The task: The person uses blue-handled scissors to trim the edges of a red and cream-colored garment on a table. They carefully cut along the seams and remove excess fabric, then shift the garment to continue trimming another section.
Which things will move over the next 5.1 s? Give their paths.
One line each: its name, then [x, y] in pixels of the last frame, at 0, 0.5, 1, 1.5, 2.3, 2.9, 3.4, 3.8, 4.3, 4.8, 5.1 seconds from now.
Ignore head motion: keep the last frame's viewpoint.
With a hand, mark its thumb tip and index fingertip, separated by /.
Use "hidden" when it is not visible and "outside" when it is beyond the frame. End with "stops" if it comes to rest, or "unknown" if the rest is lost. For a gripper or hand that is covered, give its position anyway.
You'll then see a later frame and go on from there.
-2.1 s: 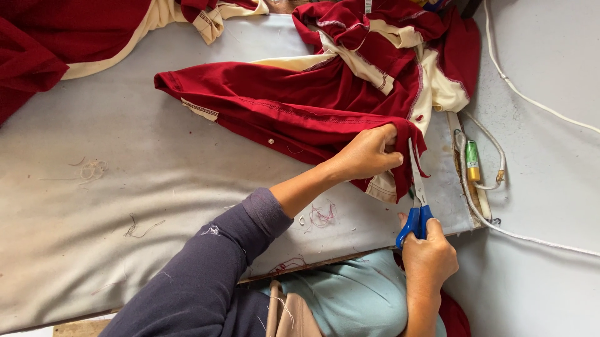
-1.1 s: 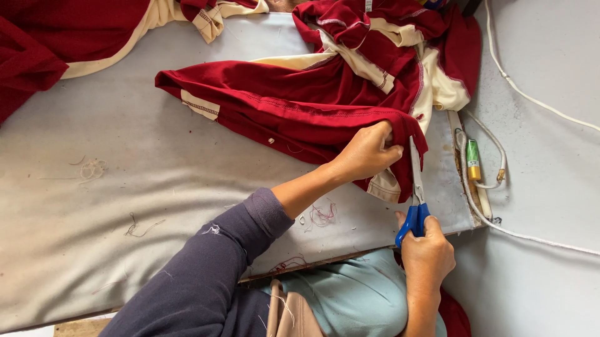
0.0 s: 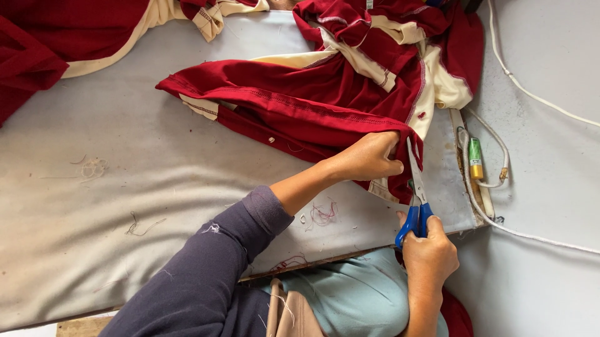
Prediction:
blue-handled scissors: [419, 196] [418, 197] [462, 168] [431, 183] [427, 159] [428, 158] [428, 159] [428, 161] [436, 164] stops
red and cream garment: [343, 94] [346, 95] [347, 89] [355, 104] [372, 121] stops
left hand: [397, 165]/[386, 155] [397, 163]/[386, 154] [433, 162]/[417, 161] [313, 66]/[321, 57] [275, 290]/[274, 236] [260, 279]/[280, 238] [262, 277]/[282, 242] [264, 279]/[280, 240] [268, 276]/[282, 237] [269, 280]/[281, 235] [300, 270]/[302, 231]
right hand: [398, 216]/[421, 239] [399, 218]/[418, 244] [404, 189]/[420, 186] [406, 203]/[413, 202] [435, 192]/[448, 184] [422, 189]/[444, 187] [424, 188]/[442, 188] [426, 191]/[452, 188] [430, 193]/[462, 183] [431, 186]/[451, 170] [464, 224]/[478, 213]

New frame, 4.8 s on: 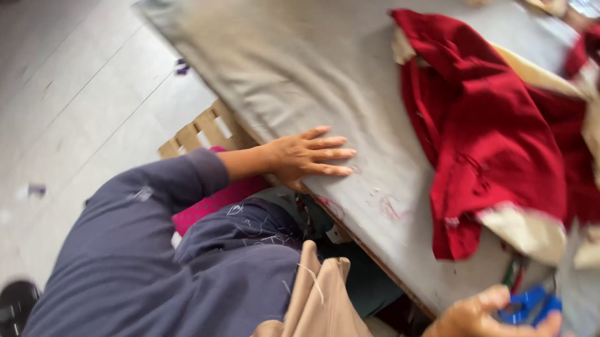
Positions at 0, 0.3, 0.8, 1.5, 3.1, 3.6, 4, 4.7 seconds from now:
left hand: [309, 194]/[348, 173] [332, 209]/[364, 188] [362, 201]/[399, 214] [391, 286]/[457, 285] unknown
right hand: [522, 281]/[570, 294] outside outside outside outside outside outside outside

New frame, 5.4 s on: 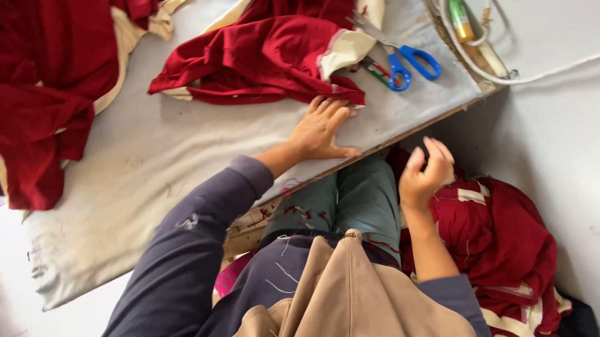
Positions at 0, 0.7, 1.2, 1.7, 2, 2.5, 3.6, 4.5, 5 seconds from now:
blue-handled scissors: [390, 49] [390, 49] [390, 49] [390, 49] [390, 49] [412, 72] [366, 183] [340, 201] [344, 188]
red and cream garment: [272, 51] [304, 38] [296, 47] [289, 68] [267, 83] [259, 101] [270, 114] [275, 117] [262, 119]
left hand: [357, 156]/[353, 115] [224, 67]/[236, 79] [190, 65]/[188, 58] [165, 68]/[148, 57] [146, 97]/[128, 78] [240, 172]/[247, 157] [270, 162]/[272, 164] [257, 162]/[273, 159] [252, 164]/[269, 166]
right hand: [419, 149]/[425, 140] [340, 140]/[334, 123] [391, 105]/[384, 87] [363, 189]/[353, 180] [363, 158]/[357, 155] [426, 101]/[433, 90] [335, 205]/[347, 202] [341, 231]/[361, 222] [352, 210]/[366, 203]

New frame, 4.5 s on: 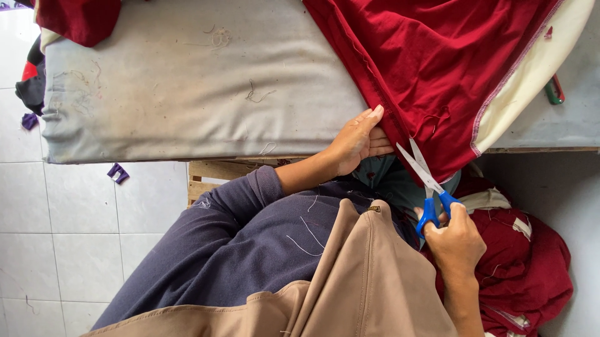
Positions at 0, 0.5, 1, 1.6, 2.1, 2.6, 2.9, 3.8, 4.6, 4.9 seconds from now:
blue-handled scissors: [431, 184] [435, 173] [429, 164] [429, 162] [426, 155] [416, 140] [421, 144] [408, 126] [402, 114] [402, 118]
red and cream garment: [450, 66] [444, 61] [453, 54] [451, 53] [451, 48] [450, 42] [451, 40] [454, 20] [457, 11] [456, 11]
left hand: [385, 107]/[389, 109] [381, 107]/[391, 116] [383, 110]/[395, 117] [378, 106]/[386, 111] [375, 106]/[383, 111] [364, 97]/[378, 96] [361, 92]/[377, 88] [349, 79]/[367, 71] [337, 65]/[357, 55] [331, 61]/[353, 53]
right hand: [415, 213]/[445, 214] [433, 197]/[456, 198] [418, 194]/[448, 185] [418, 193]/[448, 192] [426, 185]/[449, 185] [406, 174]/[438, 167] [427, 182]/[447, 172] [401, 160]/[432, 150] [405, 150]/[429, 139] [397, 150]/[427, 142]

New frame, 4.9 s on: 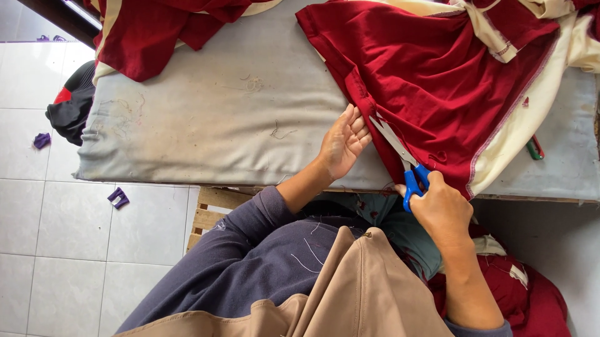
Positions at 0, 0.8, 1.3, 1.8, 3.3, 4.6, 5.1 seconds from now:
blue-handled scissors: [408, 159] [397, 142] [399, 141] [400, 137] [395, 117] [398, 115] [397, 99]
red and cream garment: [450, 80] [452, 77] [455, 76] [454, 74] [456, 70] [449, 44] [441, 45]
left hand: [348, 110]/[364, 105] [348, 102]/[366, 96] [343, 97]/[361, 92] [341, 92]/[359, 87] [341, 57]/[360, 55] [345, 45]/[364, 37] [344, 47]/[362, 39]
right hand: [403, 188]/[429, 183] [392, 174]/[419, 169] [396, 171]/[421, 167] [402, 169]/[420, 162] [385, 147]/[411, 148] [385, 140]/[410, 146] [382, 126]/[406, 134]

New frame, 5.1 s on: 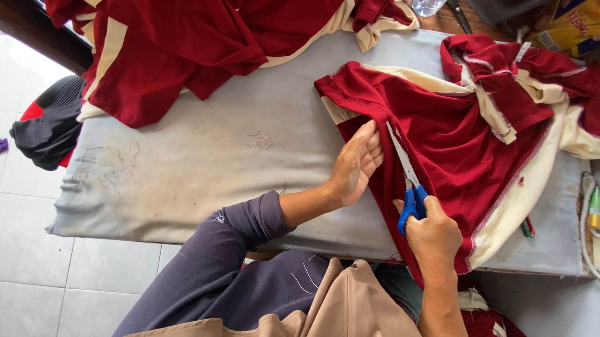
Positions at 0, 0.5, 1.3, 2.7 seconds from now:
blue-handled scissors: [411, 178] [405, 169] [408, 169] [426, 214]
left hand: [367, 130]/[381, 118] [366, 122]/[381, 110] [363, 121]/[378, 104] [392, 170]/[379, 182]
right hand: [394, 203]/[418, 214] [387, 195]/[413, 201] [390, 197]/[416, 203] [408, 239]/[435, 252]

